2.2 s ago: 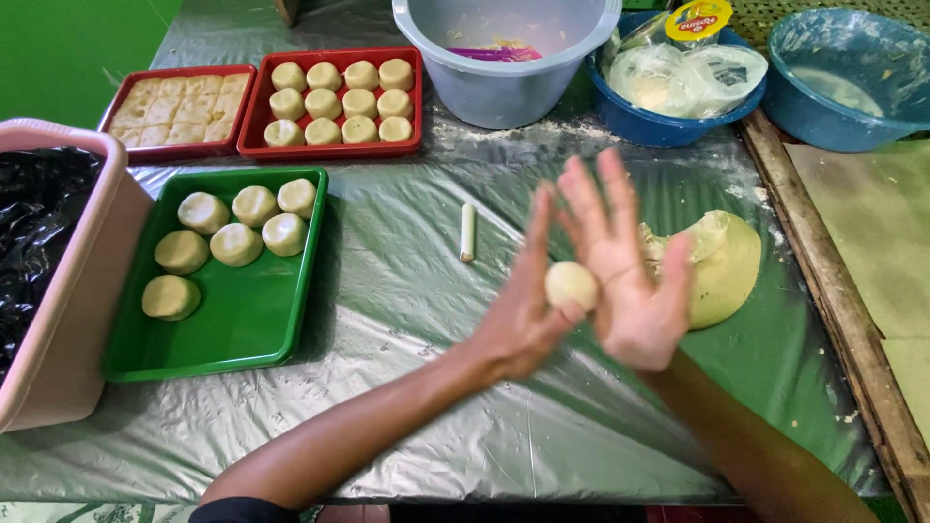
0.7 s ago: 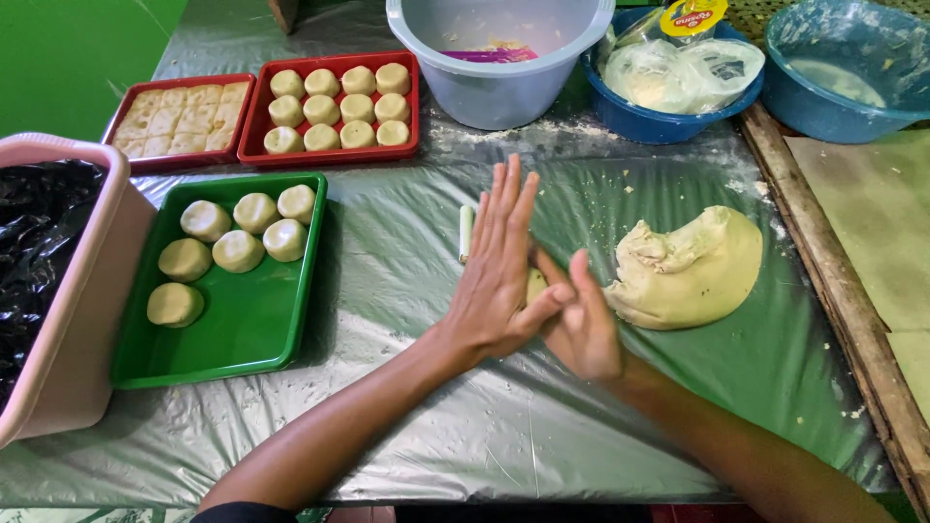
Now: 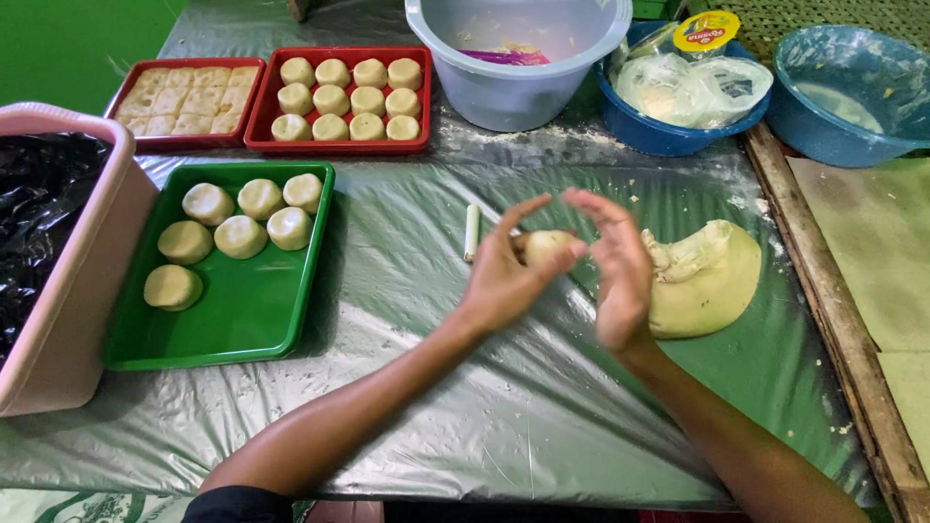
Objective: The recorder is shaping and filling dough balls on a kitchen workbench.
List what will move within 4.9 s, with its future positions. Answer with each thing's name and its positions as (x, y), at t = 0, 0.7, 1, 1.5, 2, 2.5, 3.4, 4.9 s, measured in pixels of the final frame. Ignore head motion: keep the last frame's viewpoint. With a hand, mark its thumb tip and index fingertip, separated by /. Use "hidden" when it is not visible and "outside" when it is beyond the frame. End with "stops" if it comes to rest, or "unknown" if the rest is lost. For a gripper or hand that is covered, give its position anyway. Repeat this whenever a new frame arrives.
pale dough ball: (549, 250) (532, 286) (528, 291) (532, 294) (527, 292) (523, 294) (522, 309) (521, 302)
left hand: (576, 255)/(542, 194) (556, 303)/(523, 232) (543, 286)/(510, 234) (556, 314)/(513, 236) (547, 309)/(507, 231) (547, 314)/(503, 230) (536, 308)/(504, 228) (534, 299)/(504, 229)
right hand: (587, 238)/(575, 188) (512, 298)/(510, 237) (503, 292)/(511, 281) (491, 300)/(498, 280) (508, 305)/(499, 275) (498, 313)/(494, 279) (488, 333)/(480, 285) (484, 323)/(485, 283)

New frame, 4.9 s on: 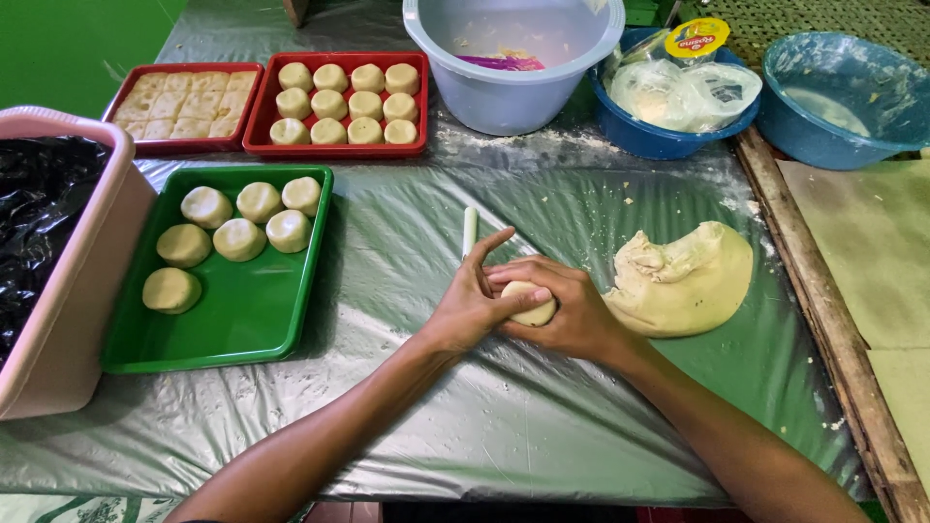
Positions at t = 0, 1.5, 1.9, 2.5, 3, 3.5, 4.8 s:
pale dough ball: (529, 302) (511, 275) (520, 271) (525, 293) (530, 308) (529, 300) (527, 296)
left hand: (541, 299)/(511, 230) (516, 256)/(508, 221) (538, 280)/(528, 282) (555, 309)/(542, 310) (547, 307)/(539, 271) (533, 288)/(517, 243) (541, 302)/(517, 239)
right hand: (492, 322)/(494, 282) (503, 311)/(503, 248) (516, 288)/(519, 248) (503, 317)/(495, 249) (495, 331)/(489, 273) (497, 323)/(495, 273) (504, 318)/(499, 269)

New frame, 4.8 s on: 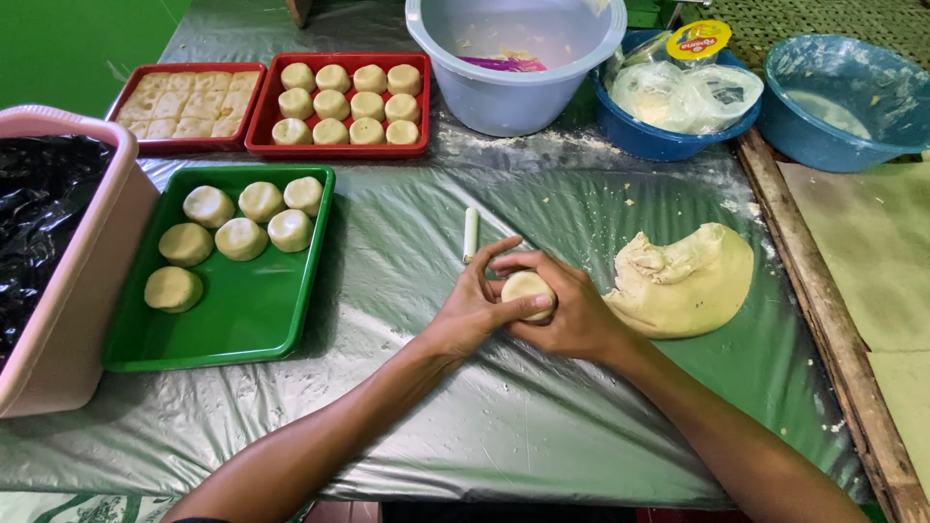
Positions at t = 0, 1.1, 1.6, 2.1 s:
pale dough ball: (527, 296) (500, 266) (513, 274) (526, 290)
left hand: (541, 302)/(518, 239) (512, 243)/(522, 259) (534, 275)/(526, 285) (536, 291)/(516, 252)
right hand: (504, 318)/(499, 269) (503, 287)/(513, 246) (503, 296)/(511, 241) (503, 297)/(498, 255)

